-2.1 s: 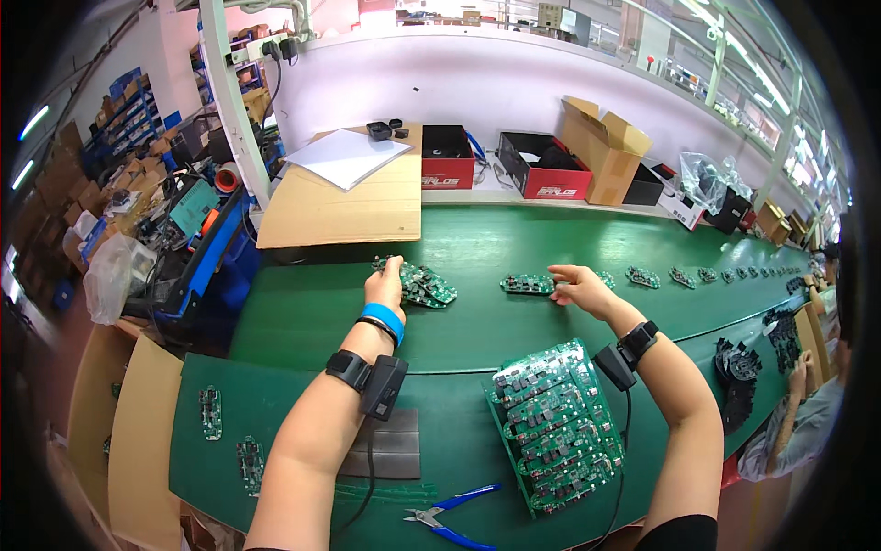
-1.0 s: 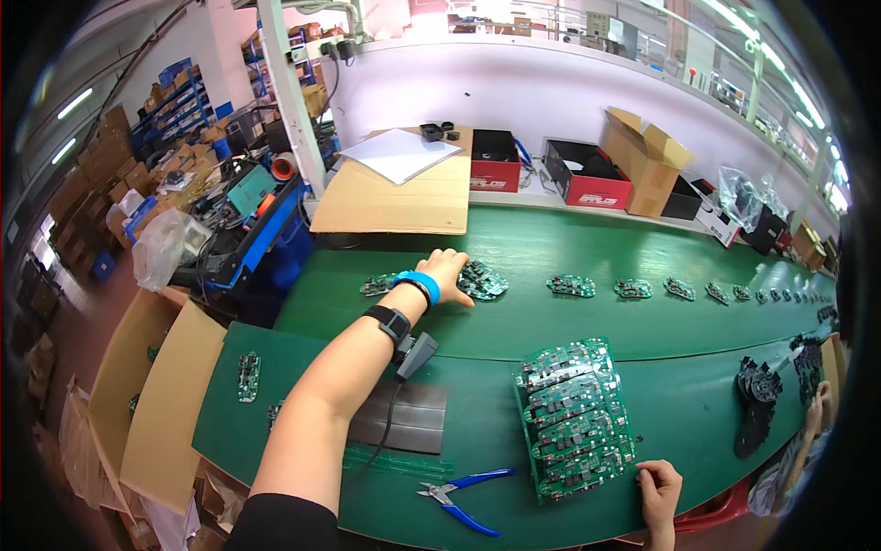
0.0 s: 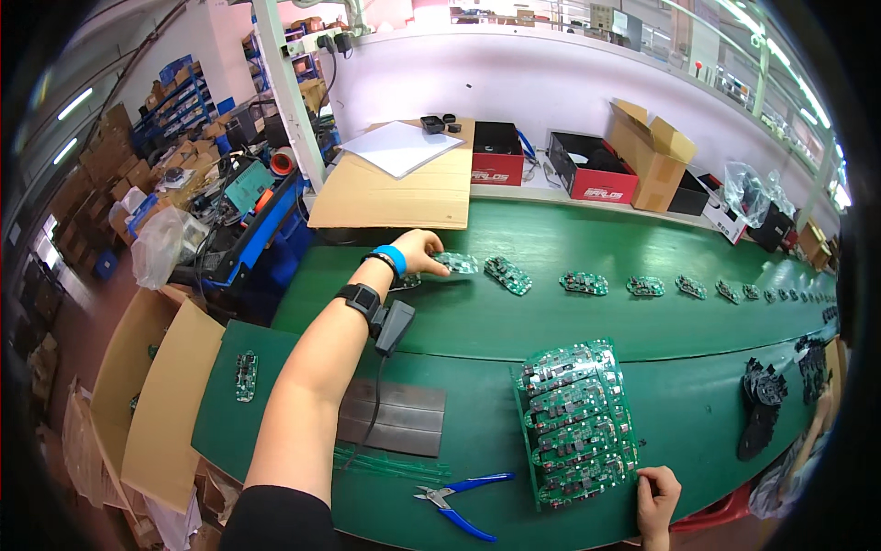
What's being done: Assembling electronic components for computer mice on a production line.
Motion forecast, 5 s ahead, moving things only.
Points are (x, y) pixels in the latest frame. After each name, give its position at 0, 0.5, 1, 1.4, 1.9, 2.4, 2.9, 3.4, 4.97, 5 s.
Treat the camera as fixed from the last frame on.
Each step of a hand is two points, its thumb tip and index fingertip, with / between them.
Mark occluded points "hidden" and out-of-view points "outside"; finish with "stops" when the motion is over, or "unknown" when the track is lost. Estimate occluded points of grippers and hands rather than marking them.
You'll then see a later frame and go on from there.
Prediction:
small green circuit board: (403, 281) (368, 273) (397, 275) stops
small green circuit board: (508, 274) (508, 274) (508, 274) (526, 282) (551, 280) stops
small green circuit board: (246, 376) (246, 376) (246, 376) (246, 376) (246, 376) (246, 376) (249, 370) (252, 365) (345, 265) (345, 265)
left hand: (446, 275)/(438, 251) (369, 288)/(367, 259) (438, 289)/(428, 262) (520, 294)/(526, 263) (434, 270)/(429, 243) (435, 292)/(437, 257) (310, 316)/(294, 315) (266, 357)/(252, 334) (457, 518)/(493, 491) (455, 526)/(493, 501)
right hand: (644, 478)/(642, 476) (646, 479)/(644, 478) (646, 479)/(644, 478) (646, 481)/(644, 479) (648, 479)/(646, 473) (650, 478)/(649, 470) (653, 474)/(655, 467) (651, 471)/(651, 465) (732, 544)/(733, 535) unknown

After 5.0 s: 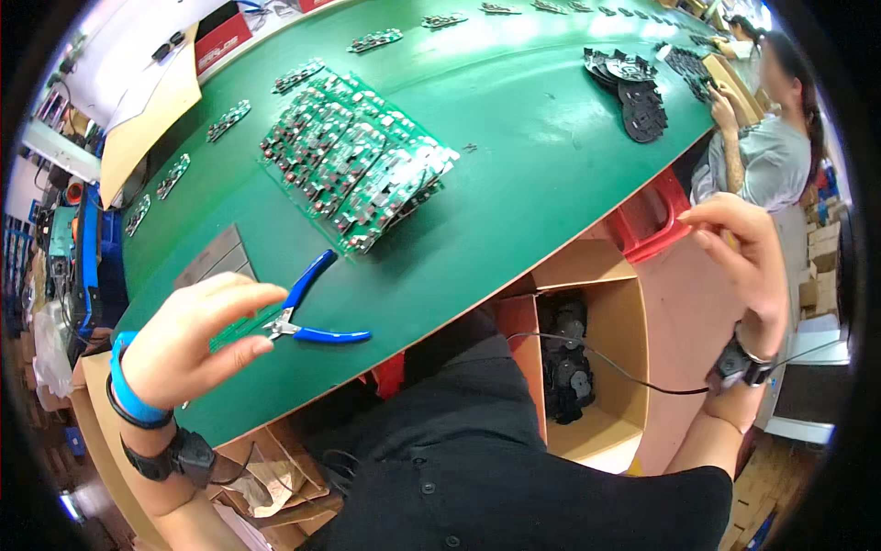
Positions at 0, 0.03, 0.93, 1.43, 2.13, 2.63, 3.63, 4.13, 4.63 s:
handful of tiny black plastic parts: hidden hidden hidden hidden hidden hidden outside outside (476, 97)
left hand: (265, 338)/(279, 284) (272, 349)/(287, 295) (190, 205)/(205, 189) (144, 263)/(151, 274) (141, 415)/(142, 427) (156, 401)/(158, 412) (170, 385)/(164, 401) (172, 375)/(172, 383) (182, 264)/(185, 278)
right hand: (708, 239)/(698, 225) (728, 247)/(719, 229) unknown

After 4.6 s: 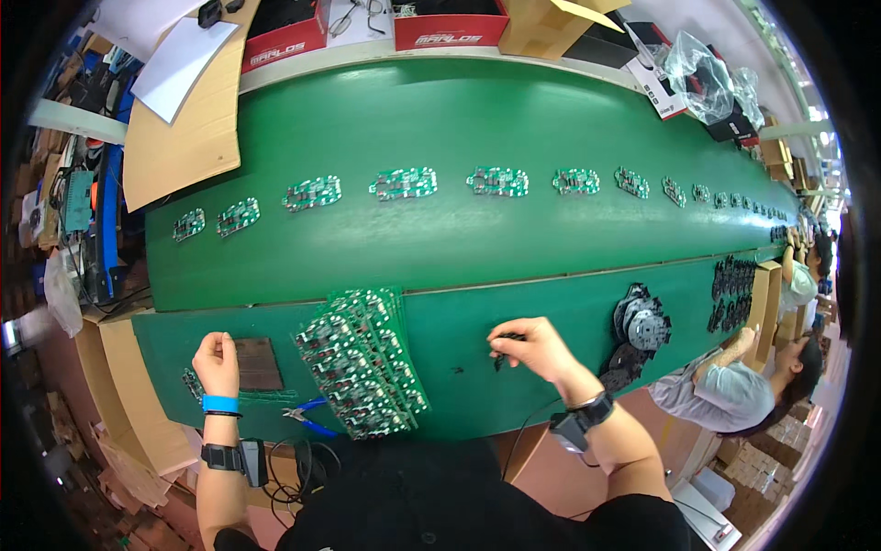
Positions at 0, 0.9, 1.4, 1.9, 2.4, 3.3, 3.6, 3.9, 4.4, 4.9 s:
handful of tiny black plastic parts: (504, 350) (467, 345) (467, 345) (467, 345) (467, 345) (467, 345) (467, 345) (467, 345) (467, 345) hidden
left hand: (225, 332)/(226, 341) (219, 369)/(222, 375) (219, 365)/(222, 370) (221, 361)/(224, 367) (224, 382)/(227, 388) (275, 419)/(285, 409) (265, 428)/(277, 404) (278, 470)/(291, 438) (408, 466)/(418, 456) (446, 413)/(482, 408)
right hand: (494, 341)/(490, 340) (494, 354)/(497, 349) (478, 370)/(487, 373) (541, 332)/(543, 338) (675, 50)/(672, 58) (454, 487)/(451, 483) (460, 509)/(468, 509) (502, 529)/(502, 530) (470, 464)/(469, 464) (448, 426)/(455, 421)

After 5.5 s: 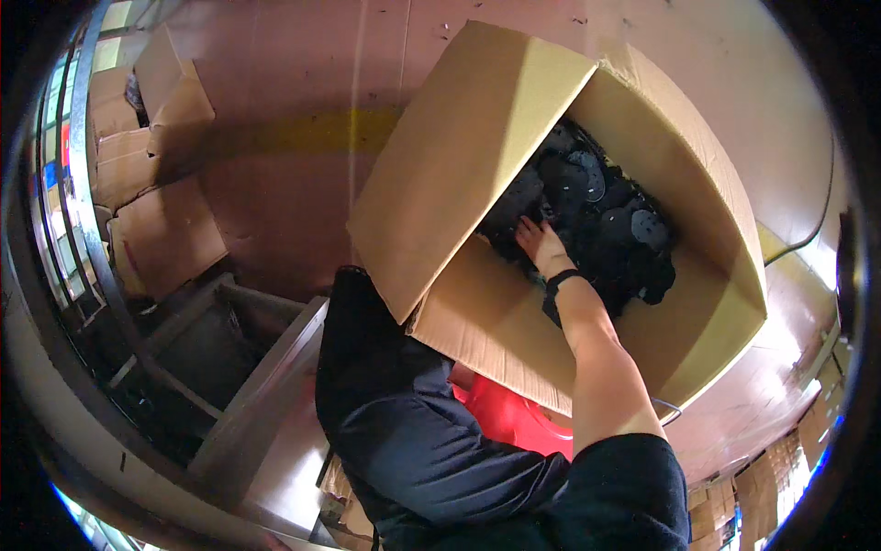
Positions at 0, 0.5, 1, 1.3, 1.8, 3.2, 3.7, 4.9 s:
bunch of black plastic mouse bases: (571, 182) (571, 182) (571, 182) (571, 182) (577, 172) (544, 205) (616, 226) (60, 369)
left hand: (261, 532)/(194, 547) (259, 531)/outside (259, 530)/(193, 543) (257, 527)/outside (266, 534)/outside (267, 535)/(191, 543) (281, 512)/(191, 511) (111, 418)/(122, 398)
right hand: (529, 246)/(514, 229) (539, 260)/(533, 250) (530, 263)/(523, 250) (540, 239)/(542, 212) (557, 181)/(603, 176) (540, 207)/(559, 183) (644, 223)/(636, 196) unknown

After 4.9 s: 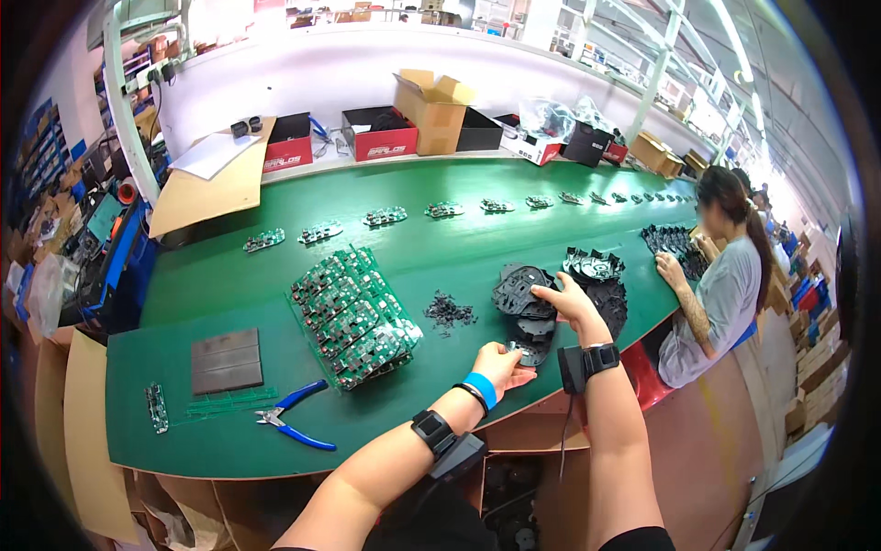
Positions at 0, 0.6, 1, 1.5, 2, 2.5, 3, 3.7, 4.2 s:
small green circuit board: (157, 408) (157, 408) (157, 408) (165, 399) (169, 290) (238, 253) stops
bunch of black plastic mouse bases: (526, 306) (524, 318) (501, 310) (518, 313) (518, 313) (518, 313) hidden hidden hidden
left hand: (521, 348)/(517, 351) (524, 359)/(528, 366) (489, 347)/(476, 329) (167, 362)/(152, 358) (153, 277)/(158, 284) (227, 242)/(219, 254) (87, 321)/(89, 327) (86, 370)/(79, 372) (100, 404)/(101, 431)
right hand: (533, 290)/(557, 275) (545, 349)/(566, 326) (526, 330)/(545, 315) (562, 319)/(569, 314) (566, 330)/(577, 323) (575, 349)/(589, 340) (343, 377)/(334, 358) (163, 390)/(171, 383) (66, 343)/(66, 336)

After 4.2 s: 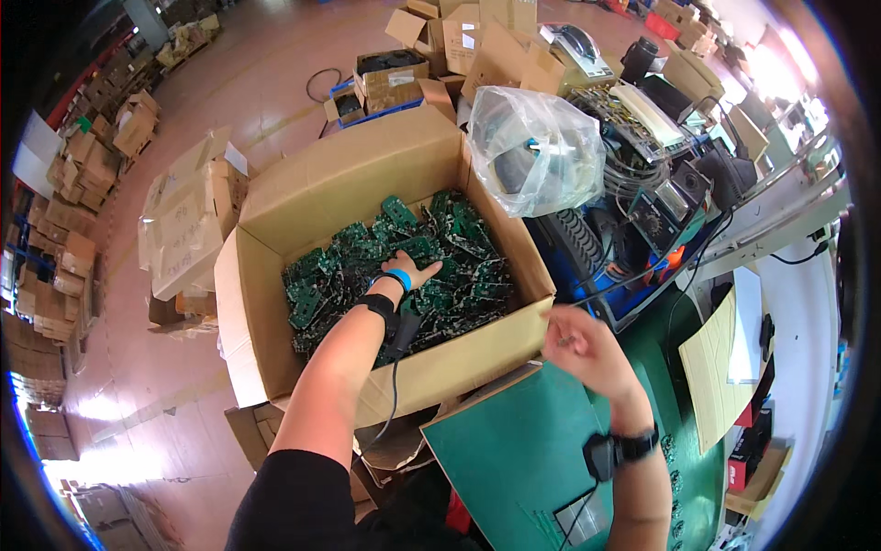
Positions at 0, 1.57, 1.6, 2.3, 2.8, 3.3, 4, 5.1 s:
bunch of small green circuit boards: (468, 292) (459, 307) (459, 308) (464, 313) (460, 311) (438, 284) (470, 289) (541, 443)
left hand: (441, 265)/(400, 255) (437, 339)/(446, 267) (437, 338)/(447, 266) (435, 344)/(459, 286) (434, 342)/(453, 305) (405, 307)/(423, 273) (425, 321)/(460, 271) (509, 464)/(544, 391)
right hand: (545, 354)/(545, 318) (505, 313)/(468, 294) (507, 315)/(467, 294) (490, 301)/(477, 297) (493, 304)/(476, 296) (471, 289)/(453, 264) (539, 303)/(525, 262) (568, 469)/(576, 429)

